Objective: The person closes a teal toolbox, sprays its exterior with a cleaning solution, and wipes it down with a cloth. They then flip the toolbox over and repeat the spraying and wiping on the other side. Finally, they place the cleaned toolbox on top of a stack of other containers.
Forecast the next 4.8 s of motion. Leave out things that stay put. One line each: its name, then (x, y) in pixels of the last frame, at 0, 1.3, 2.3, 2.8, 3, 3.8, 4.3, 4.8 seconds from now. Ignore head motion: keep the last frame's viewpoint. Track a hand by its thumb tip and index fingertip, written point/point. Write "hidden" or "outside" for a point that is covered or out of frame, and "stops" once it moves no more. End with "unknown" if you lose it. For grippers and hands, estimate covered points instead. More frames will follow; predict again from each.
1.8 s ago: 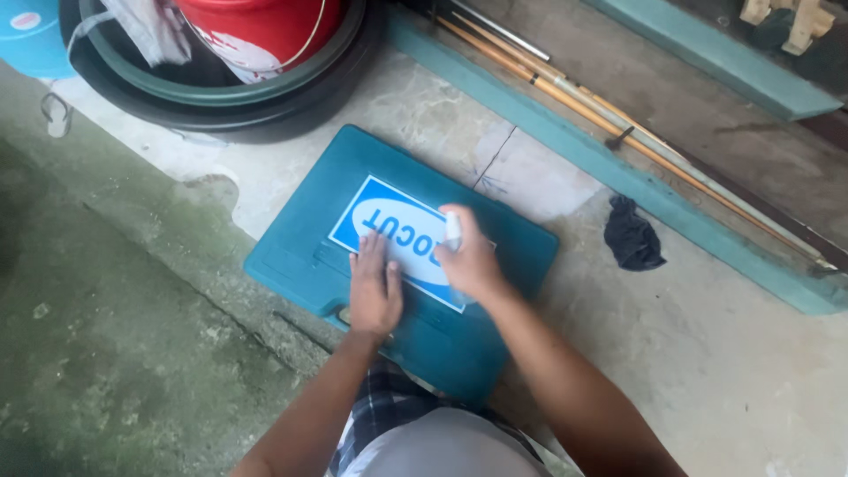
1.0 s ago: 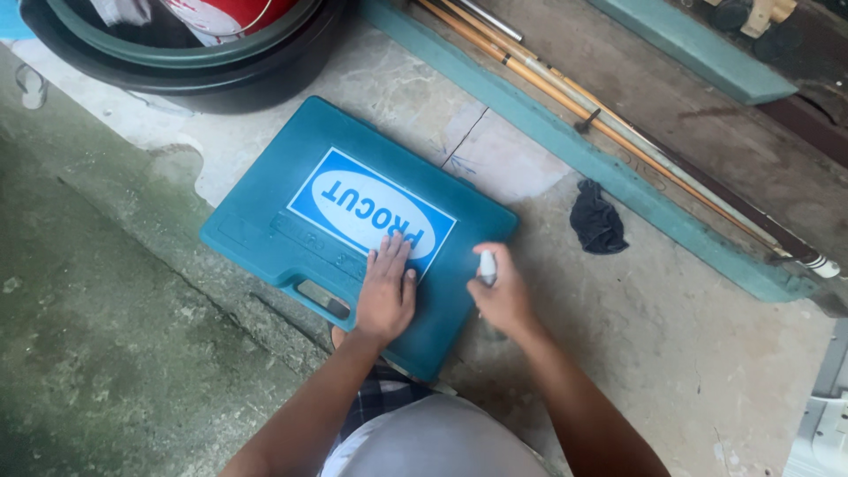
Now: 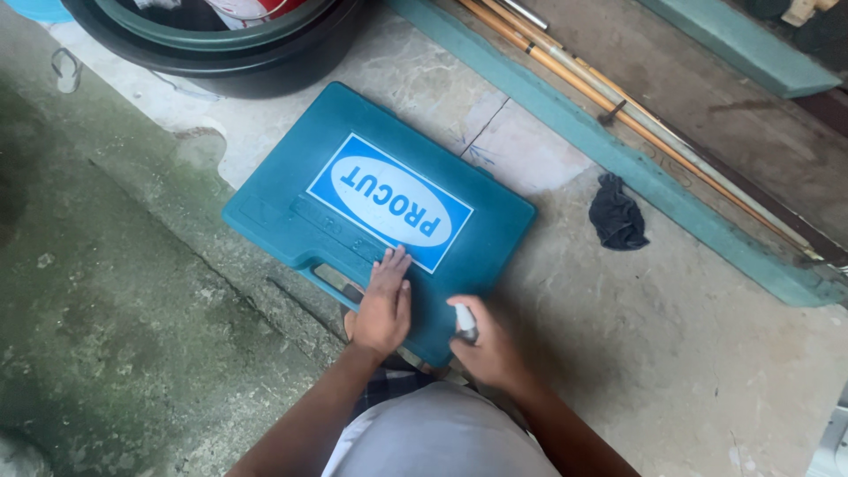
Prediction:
small clear spray bottle with white nozzle: (466, 329) (603, 271) (619, 291) stops
dark grey cloth: (617, 215) (617, 215) (615, 211) (502, 268) (460, 286) (428, 242) (383, 295) (382, 210)
left hand: (403, 284)/(408, 257) (438, 292)/(438, 261) (438, 291)/(440, 265) (369, 266)/(363, 240) (370, 270)/(361, 242) (358, 273)/(350, 248) (338, 275)/(327, 251) (326, 279)/(310, 255)
right hand: (456, 339)/(452, 303) (596, 258)/(610, 251) (581, 227)/(609, 202) (510, 281)/(498, 261) (443, 306)/(447, 262) (400, 239)/(400, 198) (401, 337)/(385, 303) (396, 219)/(390, 187)

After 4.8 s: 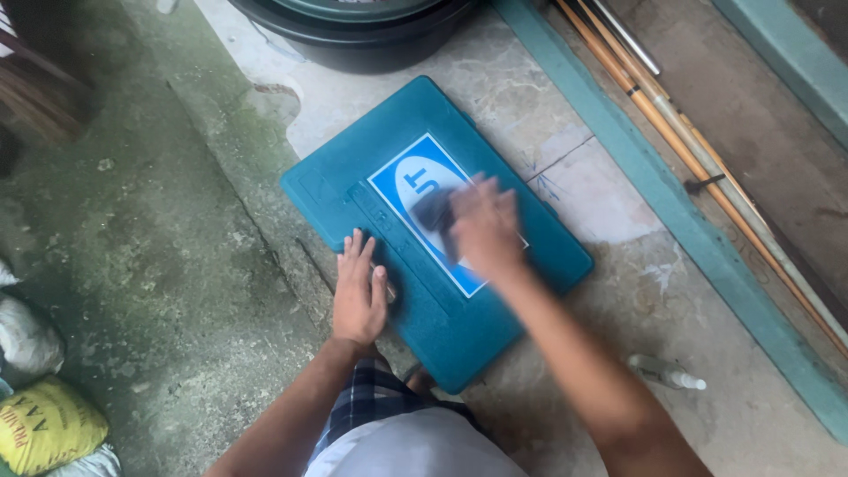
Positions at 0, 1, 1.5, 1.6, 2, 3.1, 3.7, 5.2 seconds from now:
dark grey cloth: (450, 216) (346, 202) (331, 235) (316, 235) (331, 161) (383, 122) (485, 170) (380, 121)
left hand: (379, 267)/(369, 239) (317, 256)/(291, 240) (288, 243)/(271, 233) (287, 243)/(272, 233) (274, 230)/(255, 217) (331, 185)/(305, 163) (347, 172)/(319, 151) (287, 168)/(276, 164)
right hand: (459, 227)/(462, 194) (337, 247)/(325, 208) (338, 275)/(316, 245) (329, 263)/(305, 237) (341, 167)/(338, 140) (374, 122)/(383, 92) (479, 181)/(505, 157) (376, 142)/(378, 143)

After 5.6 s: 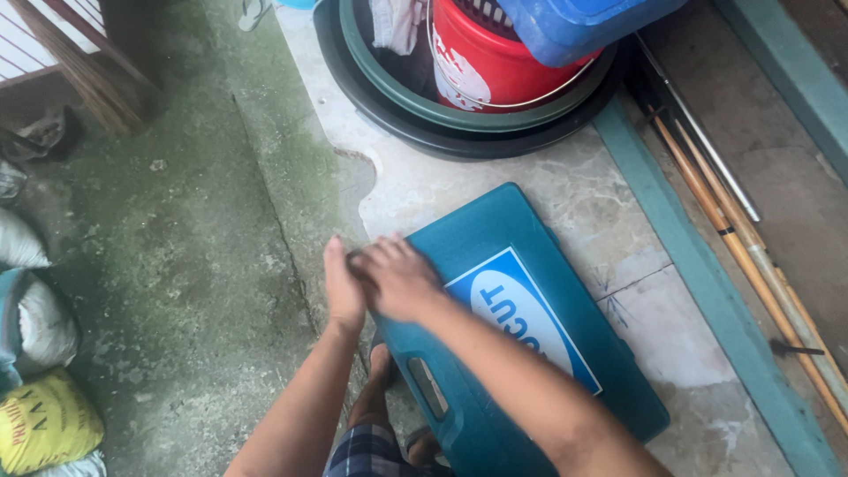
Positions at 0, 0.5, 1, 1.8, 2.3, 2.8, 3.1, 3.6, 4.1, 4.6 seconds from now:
dark grey cloth: (375, 269) (503, 192) (555, 249) (583, 292) (461, 203) (356, 322) (362, 279) (410, 369) (459, 325) (443, 337)
left hand: (333, 243)/(338, 234) (412, 252)/(393, 230) (418, 254)/(402, 233) (414, 254)/(402, 233) (365, 241)/(360, 224) (299, 287)/(308, 279) (321, 300)/(324, 293) (342, 316)/(342, 304) (357, 328)/(348, 311) (371, 335)/(366, 325)
right hand: (361, 282)/(355, 255) (503, 196)/(516, 177) (555, 260)/(572, 252) (563, 287)/(587, 274) (427, 228)/(440, 208) (361, 321)/(347, 302) (361, 293)/(353, 270) (424, 374)/(393, 356) (492, 318)/(483, 288) (411, 377)/(400, 360)

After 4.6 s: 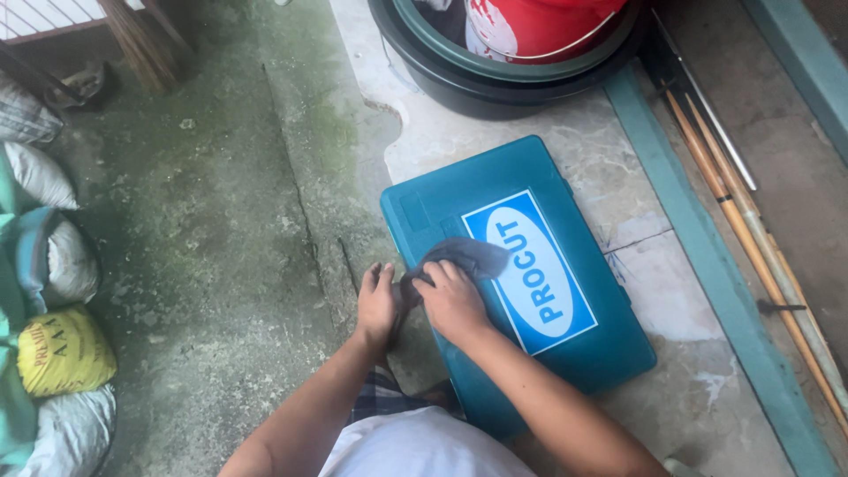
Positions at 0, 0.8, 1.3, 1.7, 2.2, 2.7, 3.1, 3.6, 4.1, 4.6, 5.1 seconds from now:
dark grey cloth: (457, 264) (459, 308) (568, 353) (553, 316) (518, 194) (570, 242) (545, 305) (524, 166) (568, 218) (613, 277) (537, 158)
left hand: (387, 266)/(380, 262) (422, 276)/(395, 249) (472, 257)/(450, 221) (459, 246)/(438, 212) (455, 244)/(435, 209) (456, 238)/(435, 203) (446, 220)/(433, 191) (448, 222)/(434, 191) stops
right hand: (425, 298)/(415, 282) (479, 339)/(470, 326) (543, 334)/(550, 316) (493, 317)/(479, 288) (487, 177)/(493, 145) (545, 236)/(556, 205) (483, 303)/(476, 271) (494, 155)/(498, 130) (552, 210)/(568, 184) (597, 244)/(599, 250) (488, 137)/(496, 137)

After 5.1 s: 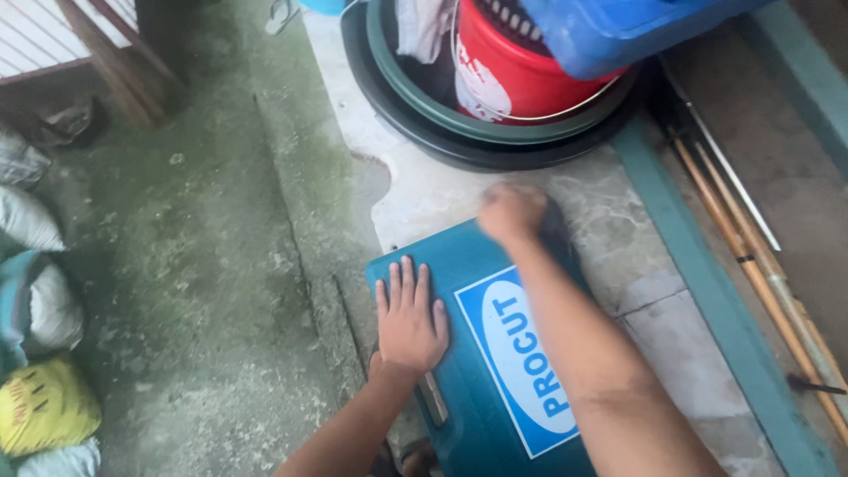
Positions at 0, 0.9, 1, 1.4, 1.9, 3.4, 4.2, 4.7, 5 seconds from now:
dark grey cloth: (535, 219) (539, 213) (516, 211) (517, 213) (581, 283) (647, 408) (644, 422) (644, 443) (638, 389)
left hand: (438, 304)/(419, 267) (442, 306)/(416, 268) (442, 305)/(415, 269) (441, 308)/(415, 271) (443, 305)/(417, 265) (509, 371)/(497, 319) stops
right hand: (482, 197)/(492, 194) (488, 207)/(498, 203) (448, 225)/(456, 224) (466, 214)/(474, 212) (571, 272)/(590, 262) (619, 386)/(649, 365) (609, 412)/(643, 384) (610, 426)/(639, 395) (641, 386)/(654, 382)

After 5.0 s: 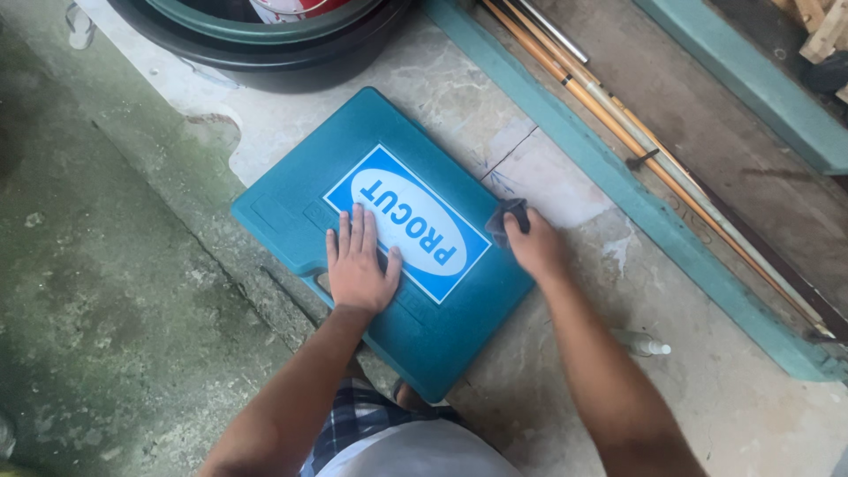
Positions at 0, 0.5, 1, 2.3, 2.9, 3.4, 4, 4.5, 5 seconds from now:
dark grey cloth: (511, 221) (484, 333) (502, 300) (528, 231) (494, 308) (466, 300) (406, 309) (427, 363) (398, 310)
left hand: (393, 248)/(364, 210) (394, 249)/(366, 210) (396, 246)/(367, 206) (398, 247)/(368, 209) (396, 246)/(368, 207) (342, 311)/(317, 280) (315, 408)/(300, 385) (279, 424)/(266, 400) (268, 447)/(260, 420)
right hand: (509, 216)/(524, 211) (471, 350)/(478, 313) (497, 307)/(510, 280) (524, 229)/(539, 221) (481, 320)/(519, 298) (436, 307)/(453, 267) (343, 326)/(330, 285) (409, 410)/(386, 374) (354, 328)/(335, 300)

